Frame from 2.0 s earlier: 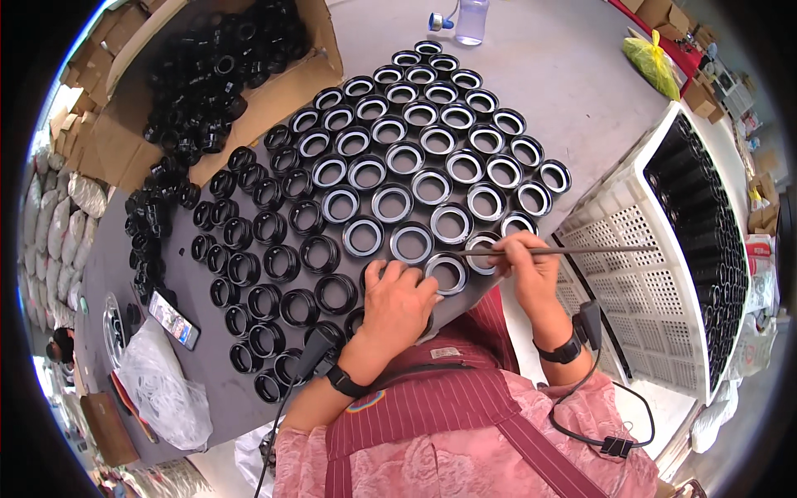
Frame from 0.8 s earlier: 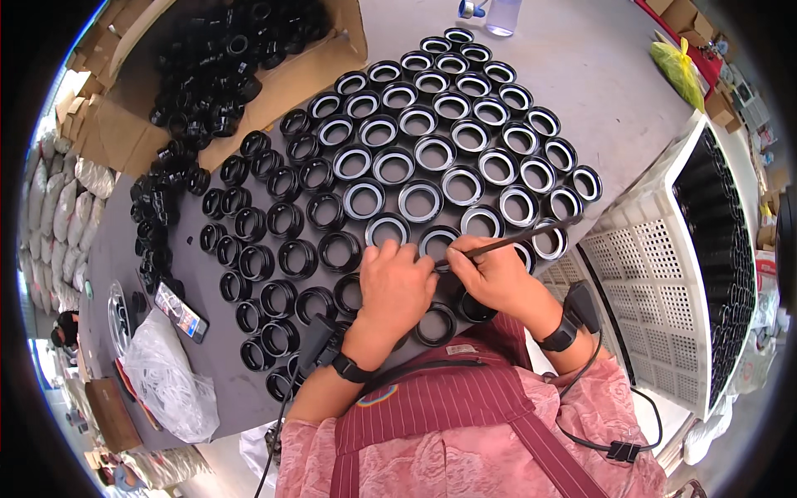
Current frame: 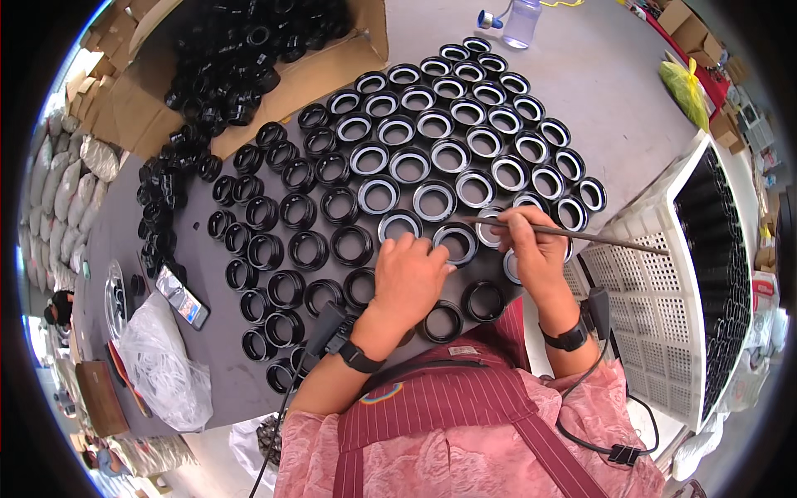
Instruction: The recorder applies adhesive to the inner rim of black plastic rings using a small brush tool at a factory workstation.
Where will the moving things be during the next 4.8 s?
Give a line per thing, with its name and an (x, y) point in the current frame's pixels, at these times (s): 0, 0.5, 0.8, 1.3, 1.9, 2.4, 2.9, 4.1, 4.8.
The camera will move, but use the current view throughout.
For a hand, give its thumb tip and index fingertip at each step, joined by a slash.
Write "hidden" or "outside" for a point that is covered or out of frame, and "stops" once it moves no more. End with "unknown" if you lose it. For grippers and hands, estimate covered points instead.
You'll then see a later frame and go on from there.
thin dark rod tool: (560, 232) (526, 246) (541, 216) (475, 219) (435, 225) (525, 213) (482, 210) (494, 206) (495, 158)
black plastic ring: (455, 243) (456, 247) (460, 265) hidden hidden (462, 267) stops
black plastic ring: (400, 229) (400, 229) (401, 231) (405, 234) (405, 232) (407, 240) (413, 240) hidden hidden
left hand: (448, 269)/(439, 261) (437, 236)/(430, 235) (397, 243)/(396, 235) (391, 261)/(391, 250) (394, 259)/(390, 255) (390, 228)/(384, 232) (385, 233)/(387, 222) (439, 232)/(431, 224) (444, 230)/(433, 221)
right hand: (511, 218)/(497, 223) (472, 248)/(480, 252) (470, 237)/(473, 248) (417, 239)/(417, 239) (407, 230)/(406, 228) (470, 210)/(459, 217) (436, 223)/(436, 230) (455, 190)/(462, 189) (464, 184)/(471, 190)

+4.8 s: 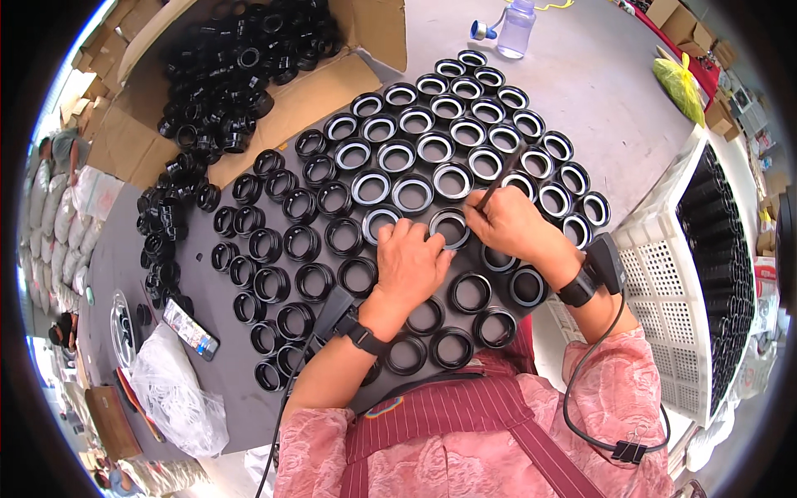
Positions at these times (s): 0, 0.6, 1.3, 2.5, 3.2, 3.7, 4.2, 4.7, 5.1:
thin dark rod tool: (498, 182) (516, 197) (586, 258) (434, 182) (442, 176) (504, 176) (494, 166) (480, 173) (456, 148)
left hand: (450, 255)/(439, 246) (449, 253)/(436, 207) (457, 257)/(452, 211) (381, 251)/(376, 241) (380, 247)/(377, 238) (364, 206)/(363, 206) (392, 234)/(379, 214) (410, 228)/(409, 208) (407, 228)/(404, 219)
right hand: (468, 210)/(476, 215) (463, 209)/(461, 214) (541, 245)/(525, 250) (402, 224)/(405, 226) (401, 203)/(399, 211) (447, 189)/(442, 200) (433, 194)/(432, 200) (433, 194)/(433, 197) (435, 189)/(440, 195)

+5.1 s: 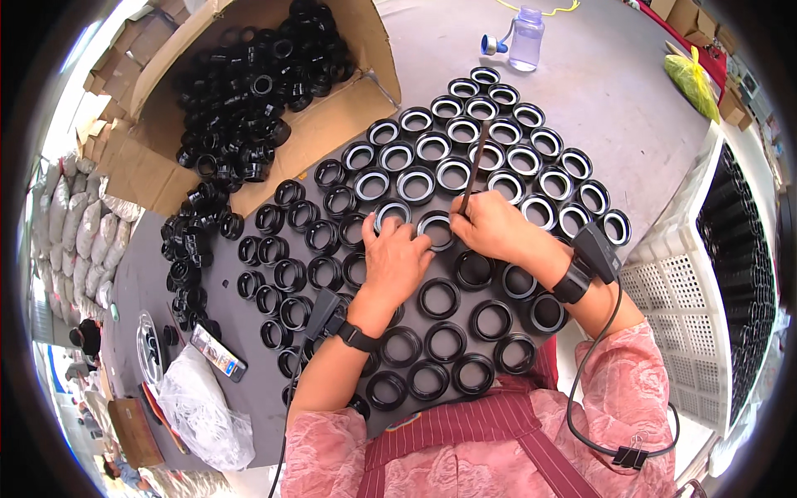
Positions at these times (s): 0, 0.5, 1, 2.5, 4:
thin dark rod tool: (473, 174) (467, 193) (530, 182) (437, 198) (417, 163)
black plastic ring: (436, 230) (441, 229) hidden (444, 246) (444, 246)
left hand: (428, 255)/(425, 246) (431, 255)/(428, 247) (424, 219)/(423, 218) (338, 260)/(335, 245) (393, 245)/(391, 236)
right hand: (454, 218)/(459, 223) (445, 207)/(444, 214) (470, 209)/(471, 213) (391, 221)/(391, 222) (389, 199)/(391, 202)

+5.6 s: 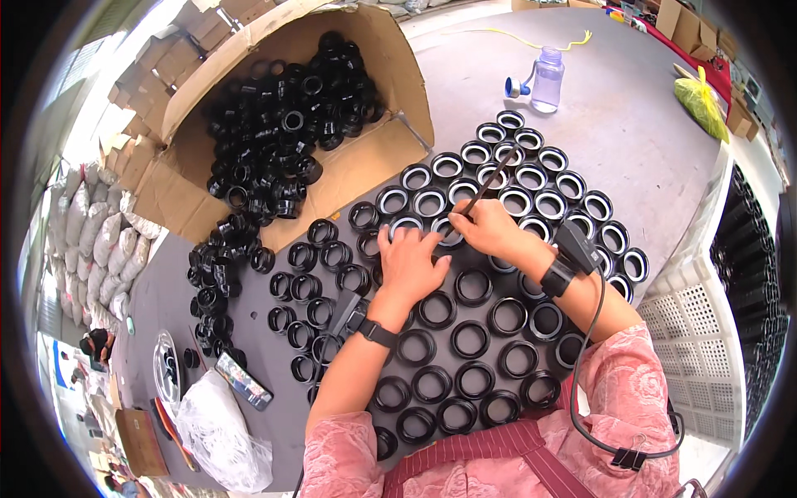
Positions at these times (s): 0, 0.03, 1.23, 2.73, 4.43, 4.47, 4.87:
thin dark rod tool: (481, 192) (482, 191) (534, 159) (408, 183) (442, 156) stops
black plastic ring: (446, 232) (447, 231) (458, 244) (464, 251) stops
left hand: (444, 258)/(438, 239) (444, 257)/(439, 240) (438, 233)/(434, 236) (405, 249)/(401, 243) (430, 221)/(422, 216) stops
right hand: (454, 218)/(457, 219) (453, 218)/(455, 219) (485, 180)/(482, 191) (406, 208)/(409, 207) (424, 184)/(428, 185) (425, 182)/(429, 183) (434, 190)/(437, 193)

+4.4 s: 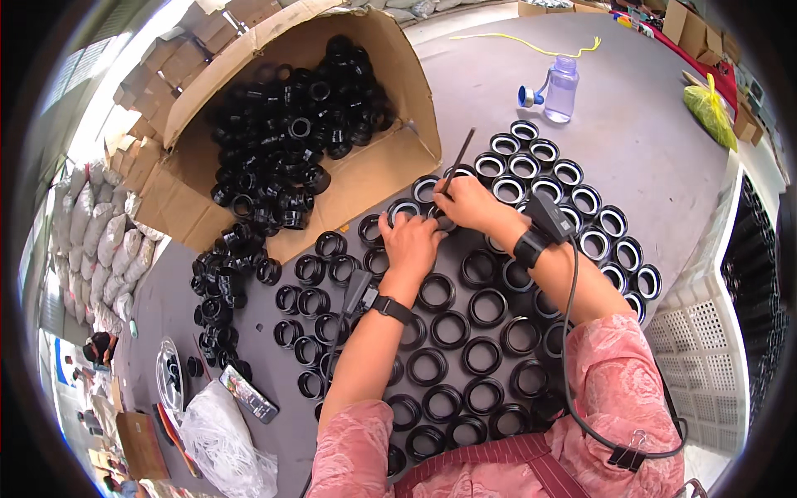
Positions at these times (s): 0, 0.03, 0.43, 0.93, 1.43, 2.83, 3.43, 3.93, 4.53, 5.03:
thin dark rod tool: (455, 168) (454, 169) (451, 164) (526, 172) (531, 183) (415, 172) (449, 154) (518, 172) (494, 153) (451, 158)
black plastic ring: (442, 219) (443, 220) (439, 220) (448, 216) (446, 226) (415, 259) stops
left hand: (442, 236)/(434, 230) (443, 235)/(434, 230) (442, 234)/(434, 228) (455, 230)/(431, 201) (453, 246)/(438, 216) (409, 235)/(402, 229) (415, 235)/(401, 228) (407, 219)/(395, 183) (419, 224)/(405, 196) (429, 218)/(414, 193)
right hand: (436, 198)/(440, 199) (437, 196)/(441, 196) (446, 204)/(449, 207) (490, 196)/(487, 205) (491, 197)/(487, 208) (402, 198)/(407, 198) (420, 195)/(423, 202) (482, 191)/(476, 201) (453, 178)/(452, 182) (431, 187)/(435, 185)

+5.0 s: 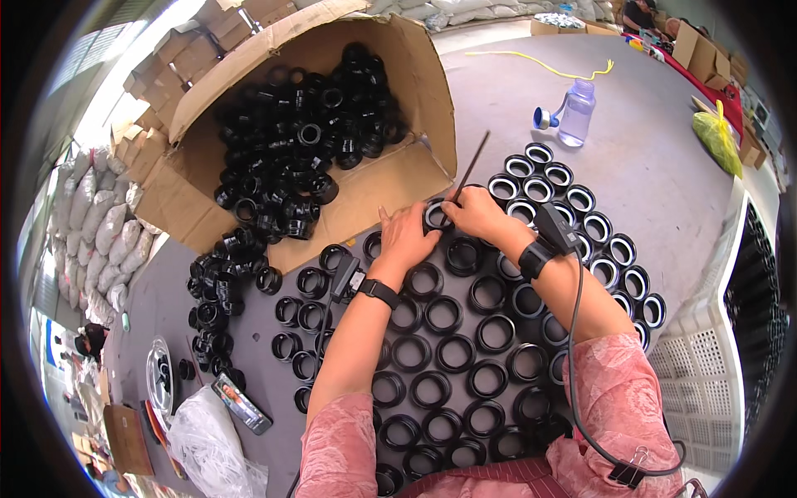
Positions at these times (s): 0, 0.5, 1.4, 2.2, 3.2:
thin dark rod tool: (466, 177) (471, 175) (469, 179) (647, 300) (656, 399)
left hand: (439, 236)/(425, 209) (438, 240)/(432, 232) (441, 236)/(427, 209) (433, 221)/(421, 191) (418, 328)/(414, 299)
right hand: (444, 205)/(447, 203) (441, 203)/(439, 203) (441, 206)/(442, 205) (605, 289)/(594, 291) (615, 398)/(605, 399)

